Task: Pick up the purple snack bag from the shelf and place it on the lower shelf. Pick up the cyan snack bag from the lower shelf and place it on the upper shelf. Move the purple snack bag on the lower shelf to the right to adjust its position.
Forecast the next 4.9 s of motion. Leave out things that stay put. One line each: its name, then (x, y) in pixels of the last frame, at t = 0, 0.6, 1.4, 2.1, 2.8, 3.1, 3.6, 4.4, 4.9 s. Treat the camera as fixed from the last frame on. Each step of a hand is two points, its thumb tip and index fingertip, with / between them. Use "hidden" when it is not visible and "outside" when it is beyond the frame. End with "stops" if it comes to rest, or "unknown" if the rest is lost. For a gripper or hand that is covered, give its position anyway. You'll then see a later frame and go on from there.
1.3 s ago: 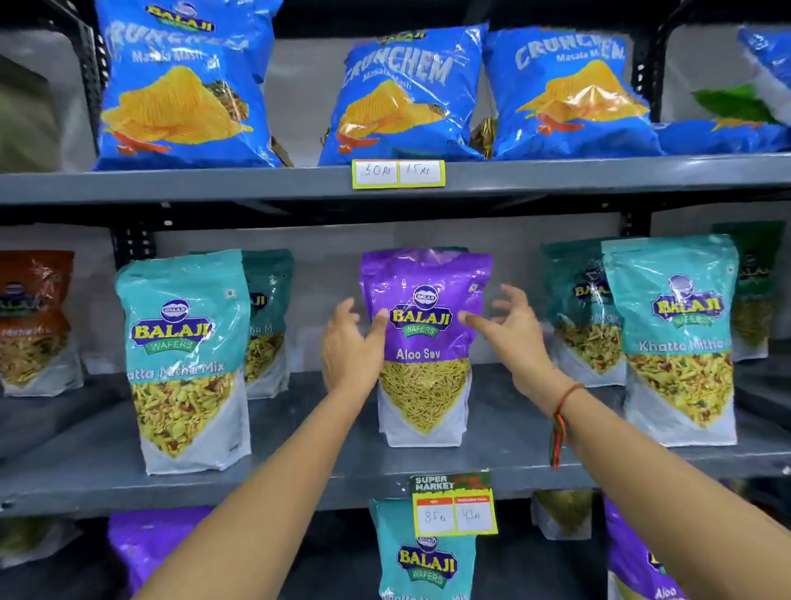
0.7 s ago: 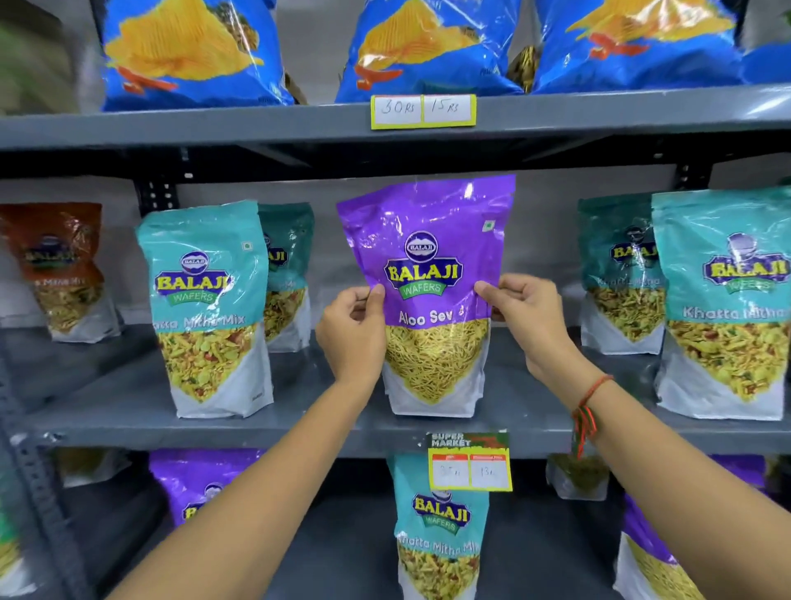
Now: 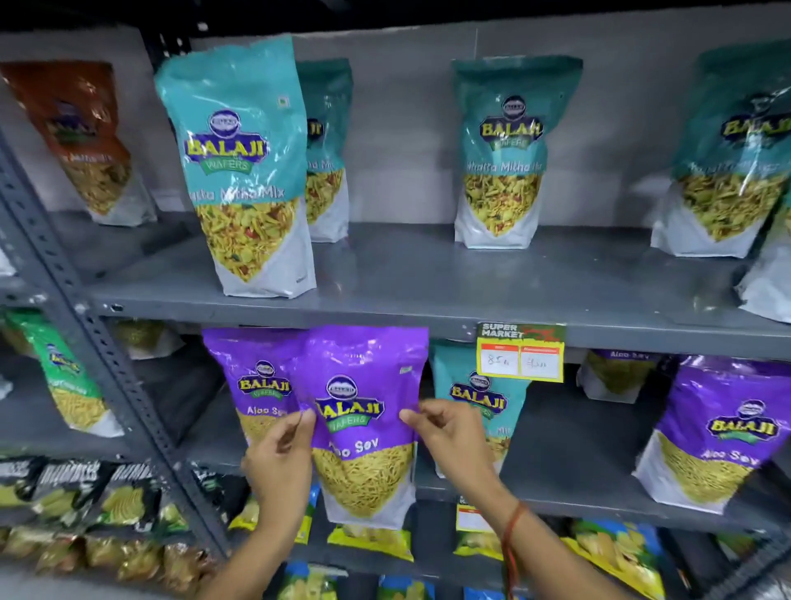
purple Aloo Sev snack bag: (362, 424) (360, 399) (372, 383) stops
cyan Khatta Mitha Mix snack bag: (482, 408) (482, 408) (477, 415) (524, 372) (494, 196) (494, 195) (502, 197) (531, 196) (531, 196)
left hand: (308, 411)/(311, 417) (323, 395)/(321, 399) (441, 407)/(437, 426) (454, 370)/(451, 382) (450, 164)/(446, 180) (467, 192)/(438, 175) (485, 299)/(459, 260) (484, 271)/(439, 219) (311, 393)/(306, 392)
right hand: (401, 413)/(404, 432) (390, 400)/(402, 421) (511, 417)/(506, 423) (596, 361)/(586, 372) (556, 167)/(566, 202) (533, 211)/(540, 198) (514, 300)/(522, 249) (529, 247)/(596, 194) (382, 424)/(402, 424)

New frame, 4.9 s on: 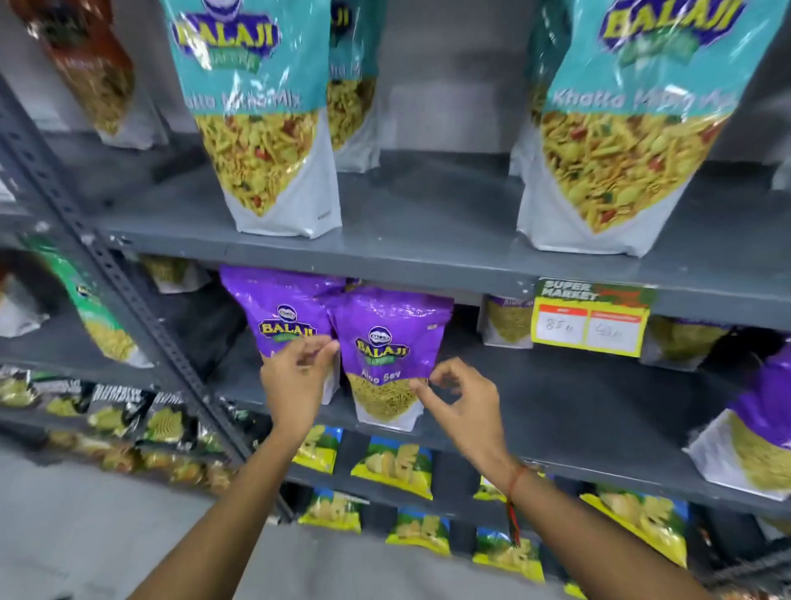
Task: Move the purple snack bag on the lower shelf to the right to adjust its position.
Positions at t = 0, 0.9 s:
purple Aloo Sev snack bag: (387, 359) (462, 362)
left hand: (335, 344)/(330, 342) (460, 411)/(433, 388)
right hand: (412, 383)/(434, 385) (474, 423)/(484, 390)

